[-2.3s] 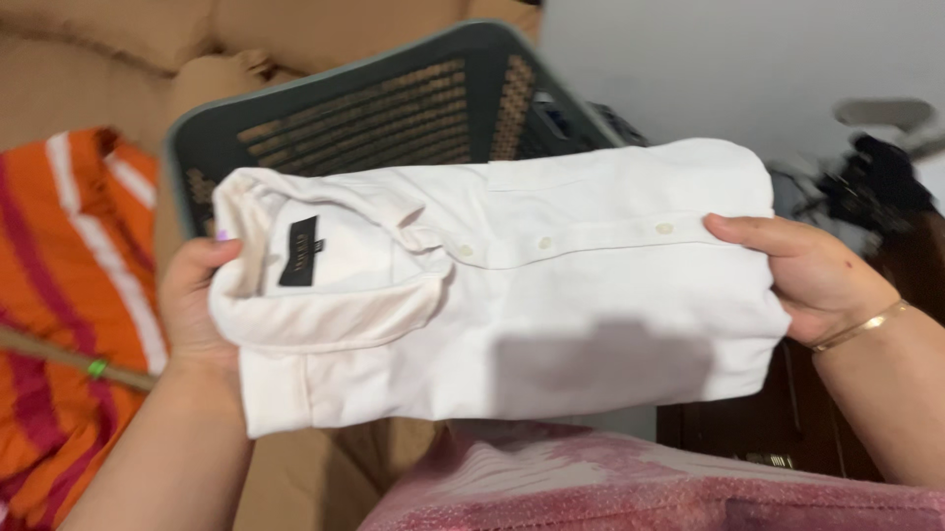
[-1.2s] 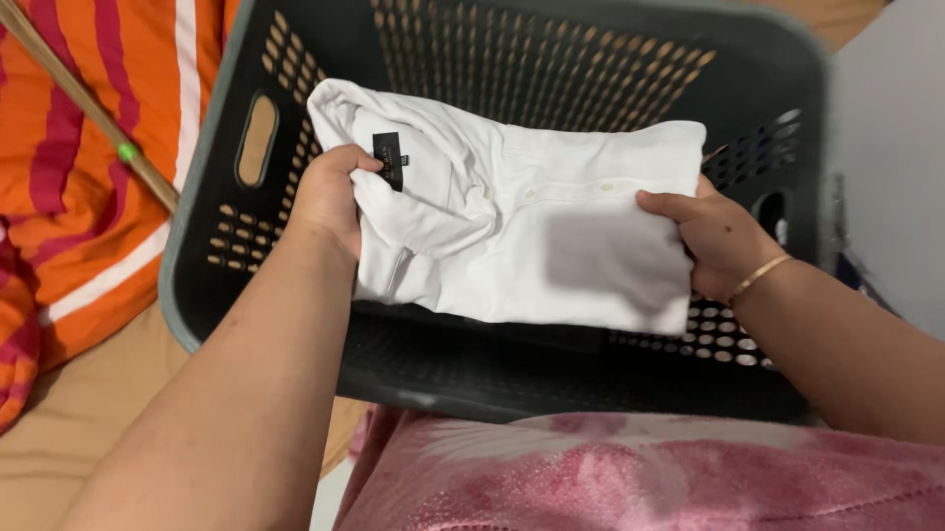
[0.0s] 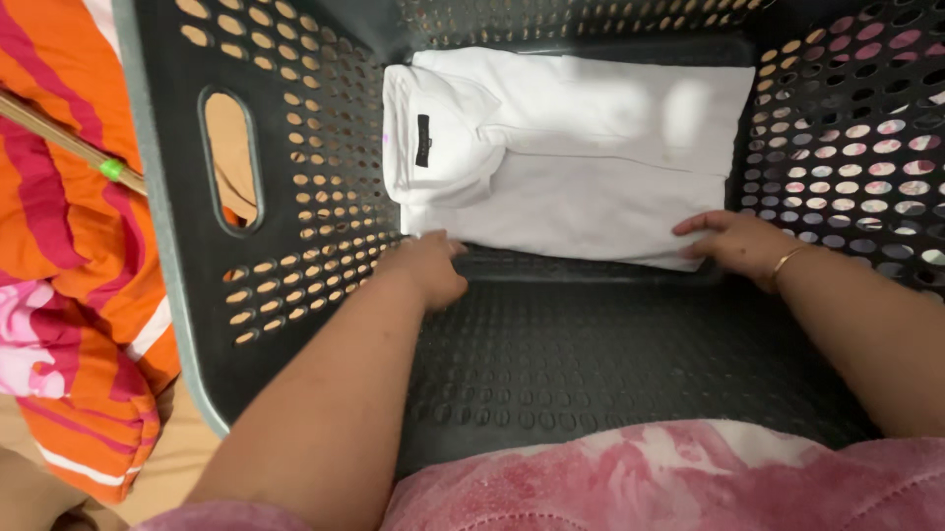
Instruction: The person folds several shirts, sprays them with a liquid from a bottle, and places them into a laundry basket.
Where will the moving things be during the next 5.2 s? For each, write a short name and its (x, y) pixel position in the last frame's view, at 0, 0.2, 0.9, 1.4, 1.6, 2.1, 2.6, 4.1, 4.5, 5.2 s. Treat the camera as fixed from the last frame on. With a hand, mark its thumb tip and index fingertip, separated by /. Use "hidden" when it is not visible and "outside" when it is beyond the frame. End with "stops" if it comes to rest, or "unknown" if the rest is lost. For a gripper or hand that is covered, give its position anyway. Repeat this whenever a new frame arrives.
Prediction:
left hand: (456, 282)/(459, 244) (476, 294)/(479, 239) (483, 280)/(467, 277) outside/(882, 443) outside/(914, 466) outside outside outside outside outside
right hand: (686, 252)/(677, 235) (706, 242)/(707, 206) (723, 270)/(727, 218) outside outside outside outside outside outside outside

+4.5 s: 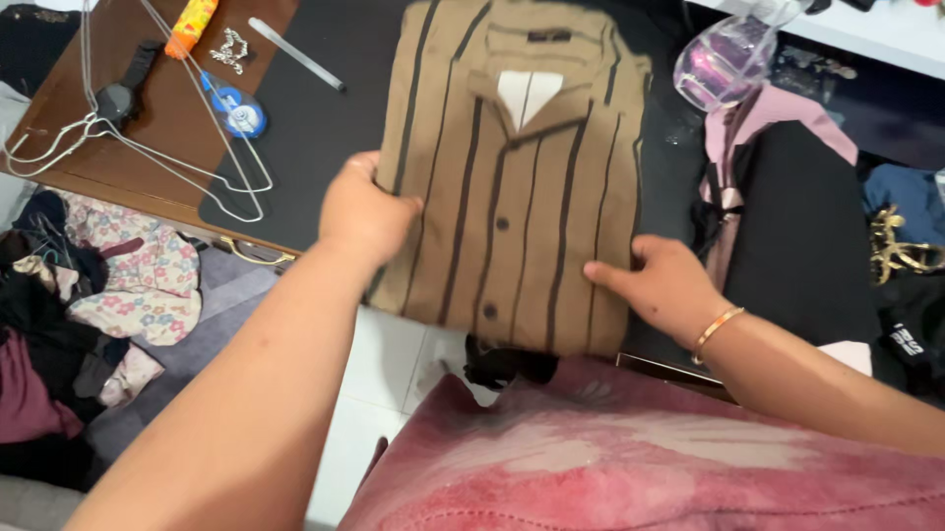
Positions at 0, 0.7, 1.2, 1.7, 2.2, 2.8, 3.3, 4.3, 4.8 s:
brown striped shirt: (509, 184) (508, 183) (508, 183) (508, 183) (508, 183) (508, 183) (514, 177) (484, 162) (523, 240)
clear spray bottle with purple nozzle: (738, 47) (738, 47) (834, 262) (875, 401) (818, 335) (836, 340) (780, 180) (755, 141) (755, 141)
left hand: (417, 201)/(393, 163) (401, 311)/(400, 312) (510, 325)/(496, 311) (519, 316)/(512, 303) (521, 314)/(517, 313) (535, 315)/(530, 312) (553, 276)/(543, 272) (548, 287)/(544, 263) (521, 183)/(563, 186)
right hand: (589, 269)/(620, 269) (709, 56)/(715, 58) (899, 216)/(849, 159) (872, 379)/(795, 334) (812, 282)/(773, 243) (818, 281)/(789, 260) (823, 112)/(834, 78) (590, 196)/(566, 186) (739, 301)/(682, 282)

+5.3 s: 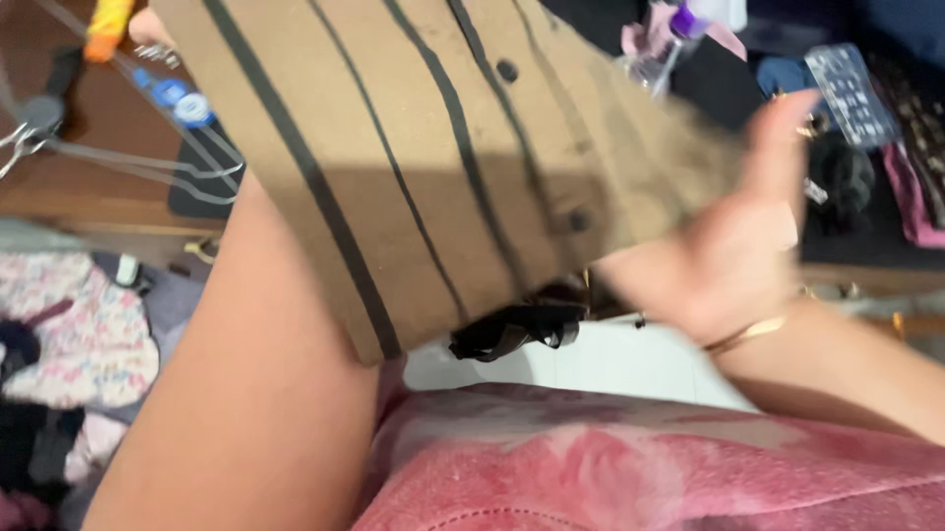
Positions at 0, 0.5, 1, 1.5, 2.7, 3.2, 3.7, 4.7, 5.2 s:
brown striped shirt: (458, 133) (426, 310) outside outside outside outside outside outside outside
left hand: (338, 196)/(395, 187) (234, 492)/(310, 396) outside outside outside outside outside outside outside
right hand: (762, 98)/(627, 119) (657, 199)/(583, 191) (567, 327)/(494, 333) outside outside outside outside outside outside

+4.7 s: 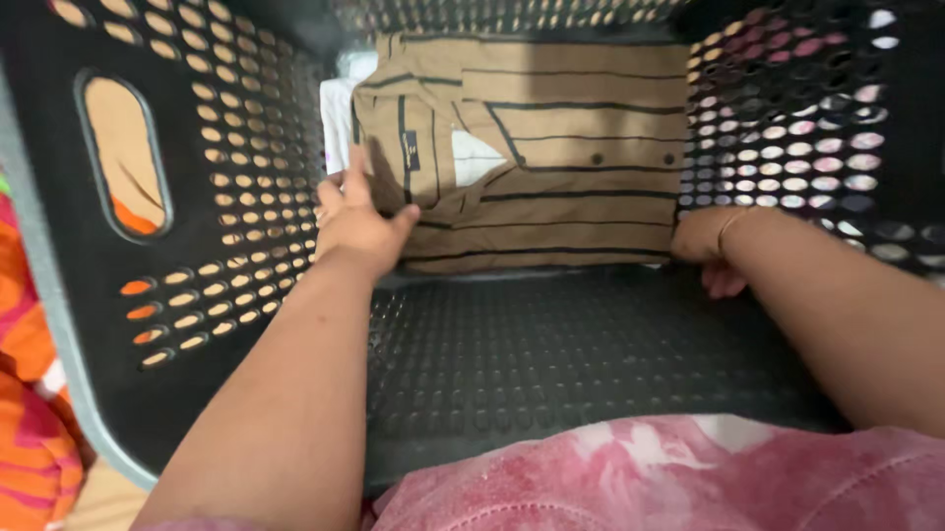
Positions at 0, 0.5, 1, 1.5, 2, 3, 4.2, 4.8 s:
brown striped shirt: (524, 155) (529, 179) stops
left hand: (416, 212)/(352, 143) (529, 408)/(515, 324) (518, 464)/(570, 418) outside/(835, 494) outside outside outside outside
right hand: (673, 254)/(692, 269) (679, 350)/(691, 310) outside/(718, 479) outside outside outside outside outside

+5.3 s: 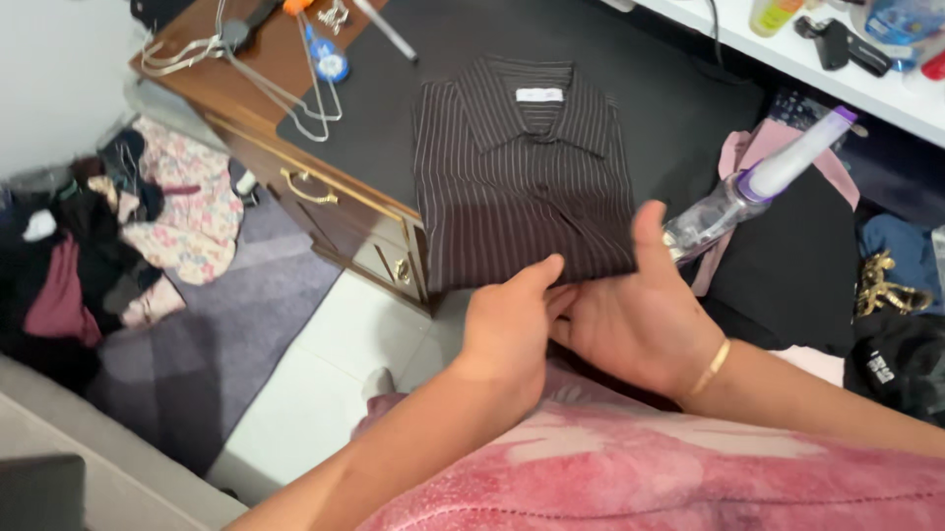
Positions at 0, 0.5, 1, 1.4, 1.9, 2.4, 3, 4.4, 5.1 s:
black pinstriped shirt: (524, 184) (548, 188) (559, 283) (544, 286) (411, 299) outside outside outside outside
left hand: (553, 261)/(571, 267) (372, 319)/(447, 326) (399, 238)/(418, 239) (402, 242)/(415, 236) (230, 242)/(243, 218) outside outside outside outside
right hand: (640, 215)/(521, 260) (637, 223)/(591, 206) (697, 369)/(649, 347) (660, 362)/(629, 344) (599, 304)/(568, 268) (93, 430)/(79, 404) outside (12, 496)/outside (57, 475)/(61, 457)

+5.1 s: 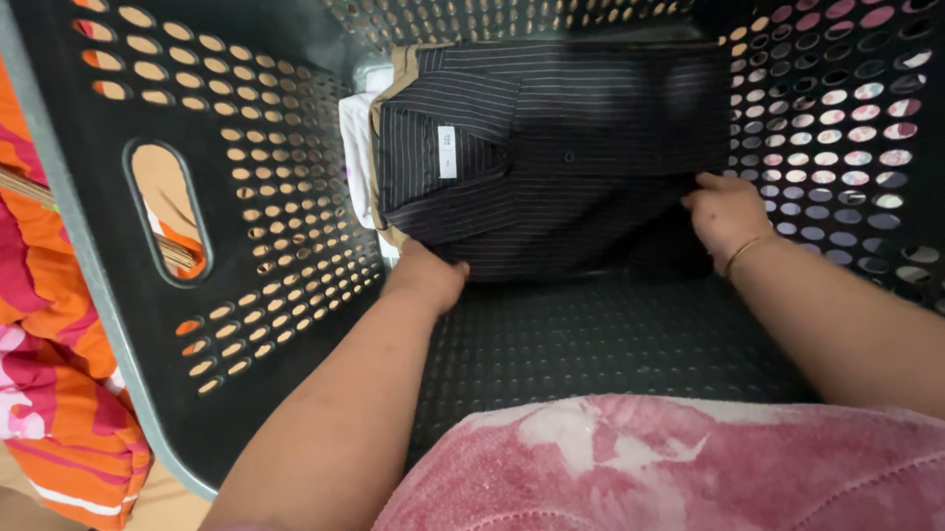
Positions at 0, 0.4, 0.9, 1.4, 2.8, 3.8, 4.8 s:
left hand: (462, 266)/(412, 247) (489, 335)/(457, 314) (574, 495)/(584, 428) (585, 445)/(586, 364) outside outside outside
right hand: (688, 202)/(696, 178) (714, 204)/(723, 155) (908, 438)/(919, 400) outside outside outside outside

